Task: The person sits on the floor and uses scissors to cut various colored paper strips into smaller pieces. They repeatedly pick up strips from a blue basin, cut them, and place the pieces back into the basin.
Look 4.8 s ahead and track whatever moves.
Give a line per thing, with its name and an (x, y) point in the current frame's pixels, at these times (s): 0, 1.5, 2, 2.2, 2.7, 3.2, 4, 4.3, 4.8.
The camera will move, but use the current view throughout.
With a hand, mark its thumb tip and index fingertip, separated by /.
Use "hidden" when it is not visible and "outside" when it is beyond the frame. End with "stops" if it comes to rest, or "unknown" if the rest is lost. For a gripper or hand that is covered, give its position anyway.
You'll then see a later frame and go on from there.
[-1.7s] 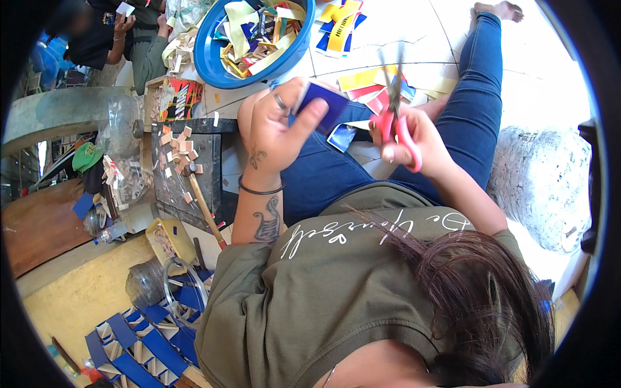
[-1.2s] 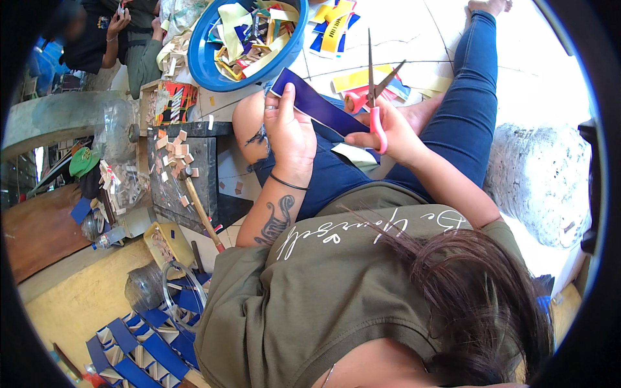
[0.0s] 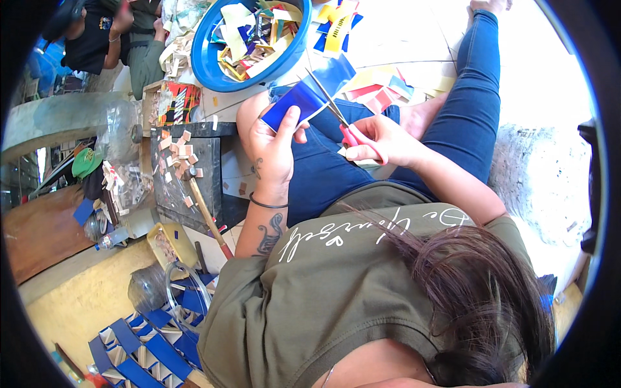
pink-handled scissors: (344, 124) (286, 171) (287, 172) (287, 172) (285, 174) (289, 173) (396, 94) (390, 92) (390, 92)
plain dark blue strip: (307, 97) (282, 159) (286, 162) (285, 163) (285, 179) (280, 180) (310, 145) stops
dark blue strip with white lettering: (359, 158) (359, 158) (359, 158) (359, 158) (359, 158) (359, 158) (359, 158) (358, 156) (362, 121)
left hand: (293, 109)/(296, 99) (277, 173)/(282, 172) (280, 178)/(284, 175) (279, 177)/(283, 175) (284, 180)/(287, 178) (275, 180)/(279, 178) (303, 148)/(287, 129) (304, 149)/(289, 130) (309, 148)/(288, 125)
right hand: (344, 157)/(357, 155) (315, 190)/(342, 182) (313, 189)/(337, 183) (312, 190)/(336, 184) (308, 192)/(332, 186) (316, 192)/(334, 178) (409, 99)/(410, 75) (373, 164)/(379, 148) (400, 133)/(381, 124)

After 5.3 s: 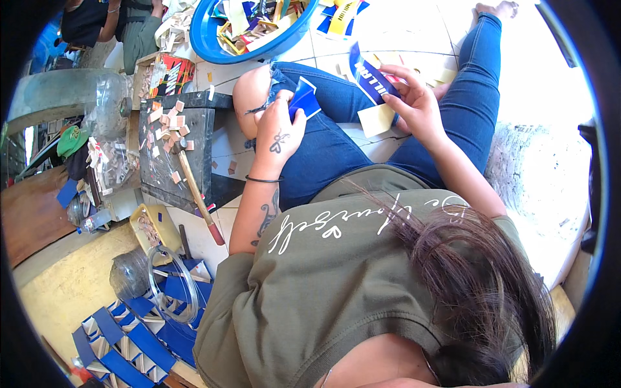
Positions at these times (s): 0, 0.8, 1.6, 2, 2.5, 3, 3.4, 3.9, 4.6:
plain dark blue strip: (304, 101) (351, 88) (333, 70) (321, 67) (355, 94) (348, 76) (364, 25) (357, 11) (334, 9)
dark blue strip with white lettering: (374, 85) (353, 104) (356, 100) (340, 98) (350, 125) (349, 107) (358, 46) (353, 29) (337, 19)
left hand: (301, 110)/(294, 100) (350, 91)/(346, 82) (334, 73)/(332, 64) (322, 70)/(323, 64) (353, 95)/(351, 82) (347, 76)/(346, 66) (322, 47)/(312, 40) (345, 57)/(329, 41) (183, 16)/(181, 16)
right hand: (386, 97)/(380, 76) (366, 90)/(360, 84) (366, 111)/(363, 94) (378, 132)/(376, 126) (356, 60)/(352, 66) (356, 73)/(353, 79) (366, 24)/(368, 28) (357, 11)/(364, 14) outside

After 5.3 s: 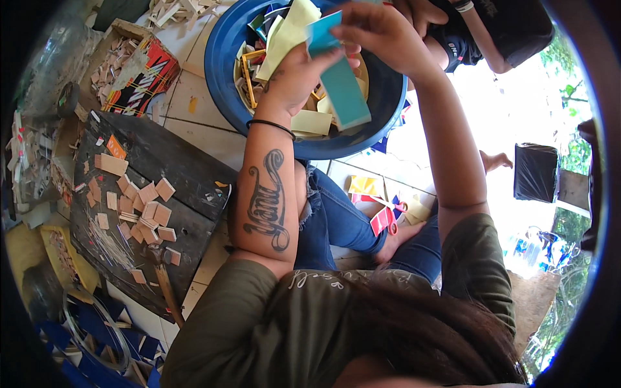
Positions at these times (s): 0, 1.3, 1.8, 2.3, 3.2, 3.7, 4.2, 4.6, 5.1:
plain turquoise strip: (339, 73) (271, 50) (276, 53) (279, 53) (270, 54) (317, 65) (308, 66) (345, 203) (359, 214)
turquoise strip with black lettering: hidden hidden hidden (375, 137) (346, 55) (351, 52) (450, 169) (429, 197) (414, 206)
left hand: (335, 49)/(339, 38) (246, 34)/(261, 21) (246, 35)/(263, 23) (247, 34)/(262, 22) (242, 31)/(257, 22) (290, 26)/(330, 31) (298, 37)/(318, 32) (341, 187)/(352, 177) (356, 220)/(355, 204)
right hand: (351, 30)/(341, 21) (353, 82)/(340, 79) (377, 100)/(371, 93) (406, 136)/(390, 123) (354, 53)/(349, 59) (353, 25)/(341, 26) (460, 154)/(453, 142) (413, 193)/(415, 182) (384, 210)/(398, 197)

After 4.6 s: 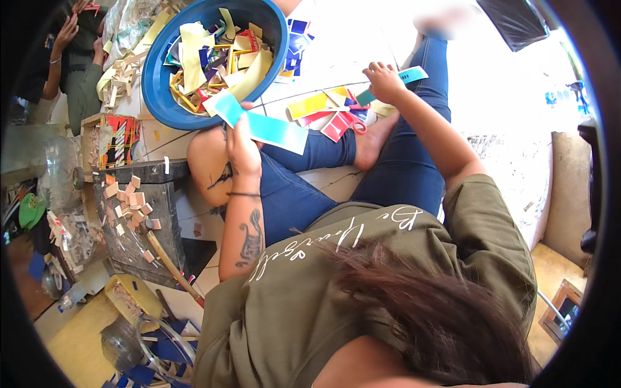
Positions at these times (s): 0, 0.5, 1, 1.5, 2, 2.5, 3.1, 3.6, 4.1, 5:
pink-handled scissors: (347, 111) (351, 110) (374, 105) (364, 160) (330, 159) (318, 167) (317, 169) (318, 164) (328, 161) (360, 110)
plain turquoise strip: (262, 125) (297, 130) (301, 130) (310, 111) (306, 134) (294, 144) (289, 153) (296, 154) (289, 161) (291, 152)
turquoise strip with black lettering: (393, 83) (384, 101) hidden hidden hidden hidden hidden hidden hidden hidden
left hand: (240, 115)/(249, 103) (288, 135)/(282, 123) (284, 136)/(280, 126) (293, 120)/(283, 111) (292, 142)/(281, 133) (280, 154)/(268, 145) (279, 161)/(267, 152) (290, 158)/(280, 151) (289, 158)/(277, 153) (280, 151)/(286, 151)
right hand: (372, 89)/(367, 78) (355, 121)/(362, 102) (382, 112)/(385, 108) (359, 189)/(362, 182) (329, 189)/(340, 183) (321, 196)/(333, 187) (317, 197)/(337, 195) (315, 187)/(331, 188) (326, 179)/(337, 172) (322, 146)/(308, 126)

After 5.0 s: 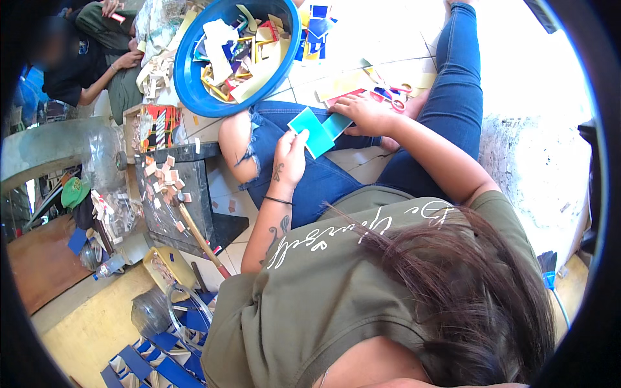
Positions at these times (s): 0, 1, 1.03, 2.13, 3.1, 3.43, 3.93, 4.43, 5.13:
plain turquoise strip: (314, 132) (305, 123) (307, 121) (324, 110) (324, 105) (338, 105) (349, 105) (340, 105) (343, 97)
turquoise strip with black lettering: hidden (339, 85) (339, 86) (382, 58) (384, 29) (378, 49) (353, 77) (345, 124) (347, 125)
left hand: (303, 131)/(310, 131) (306, 117)/(311, 109) (308, 117)/(313, 109) (312, 98)/(329, 92) (320, 96)/(321, 89) (336, 95)/(332, 84) (348, 95)/(336, 76) (337, 103)/(326, 89) (337, 100)/(341, 98)
right hand: (349, 127)/(334, 107) (343, 86)/(347, 70) (344, 85)/(348, 71) (381, 64)/(383, 52) (396, 21)/(395, 21) (403, 12)/(393, 16) (364, 52)/(350, 53) (350, 119)/(348, 111) (353, 109)/(350, 108)

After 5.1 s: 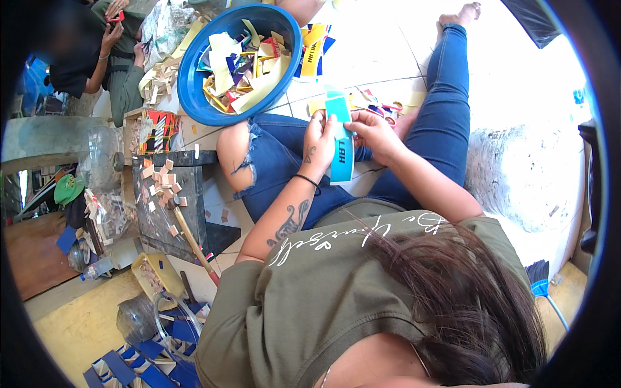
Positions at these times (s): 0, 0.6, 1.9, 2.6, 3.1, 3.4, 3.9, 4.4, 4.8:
plain turquoise strip: (338, 113) (321, 45) hidden hidden hidden hidden hidden hidden hidden
turquoise strip with black lettering: (341, 139) (318, 62) hidden hidden hidden hidden hidden hidden hidden
green strip: hidden hidden hidden (193, 83) (211, 75) (213, 72) (172, 106) (167, 122) (168, 123)
long pale yellow backing strip: (262, 87) (262, 87) (222, 60) (224, 59) (209, 66) stops
left hand: (332, 115)/(335, 113) (326, 118)/(314, 107) (176, 116)/(175, 113) (178, 115)/(177, 112) (185, 107)/(186, 102) (189, 102)/(193, 98) (206, 82)/(214, 72) (190, 115)/(193, 105) (192, 116)/(194, 106)
right hand: (347, 124)/(343, 123) (320, 48)/(326, 47) (258, 44)/(240, 35) (274, 68)/(263, 63) (243, 71)/(245, 56) (236, 72)/(242, 48) (234, 78)/(223, 71) (234, 56)/(235, 53) (262, 51)/(256, 49)

